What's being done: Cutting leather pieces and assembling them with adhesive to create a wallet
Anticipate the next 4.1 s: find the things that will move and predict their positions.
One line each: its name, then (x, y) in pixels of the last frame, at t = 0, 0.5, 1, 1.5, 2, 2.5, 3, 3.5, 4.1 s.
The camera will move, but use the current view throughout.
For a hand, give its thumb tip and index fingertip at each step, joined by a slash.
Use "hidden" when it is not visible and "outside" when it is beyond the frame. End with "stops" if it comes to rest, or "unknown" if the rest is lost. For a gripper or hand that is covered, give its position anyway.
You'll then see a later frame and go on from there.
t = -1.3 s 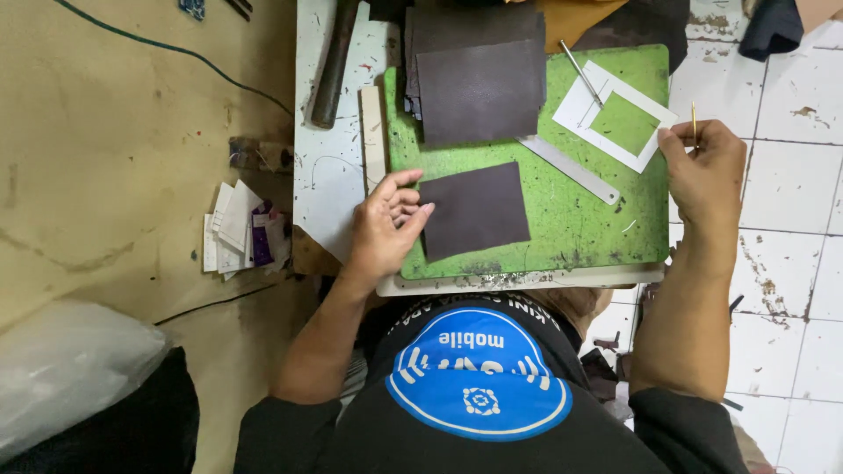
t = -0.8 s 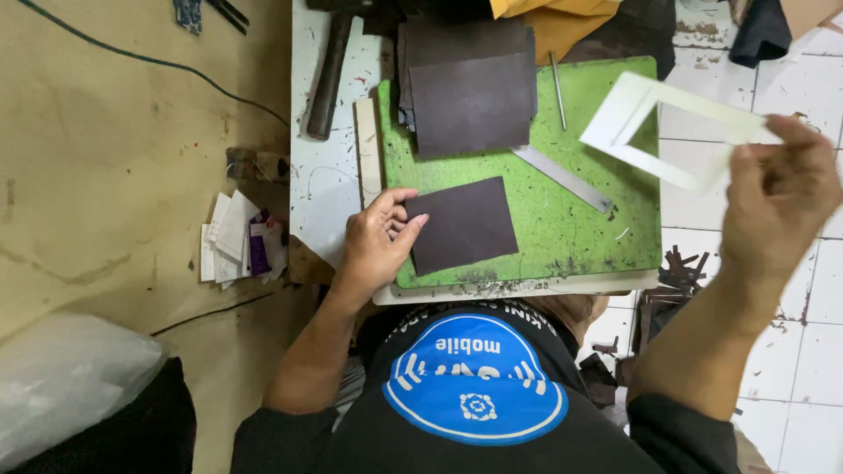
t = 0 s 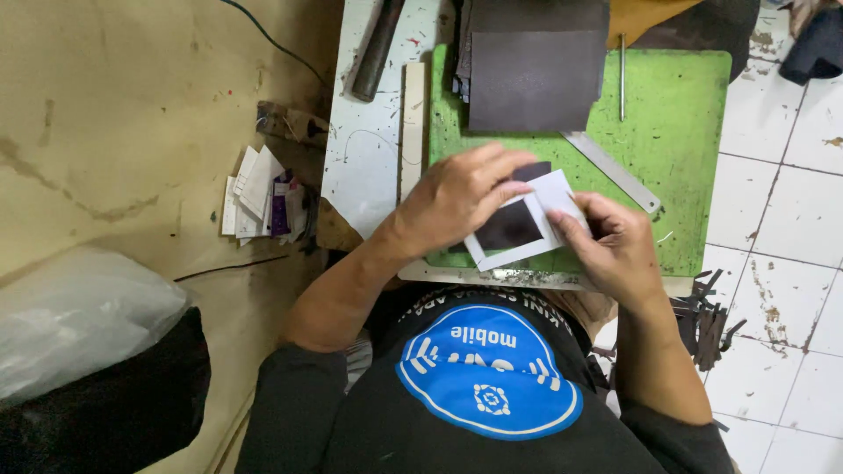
white card template with rectangular window: (524, 221) (501, 206) stops
thin gold marking pen: hidden (549, 215) (565, 201) (555, 204) stops
left hand: (521, 181)/(531, 160) (454, 229)/(447, 196) (458, 232)/(453, 195) stops
right hand: (553, 215)/(554, 199) (538, 212)/(563, 169) (545, 209)/(565, 172) (542, 214)/(549, 183) stops

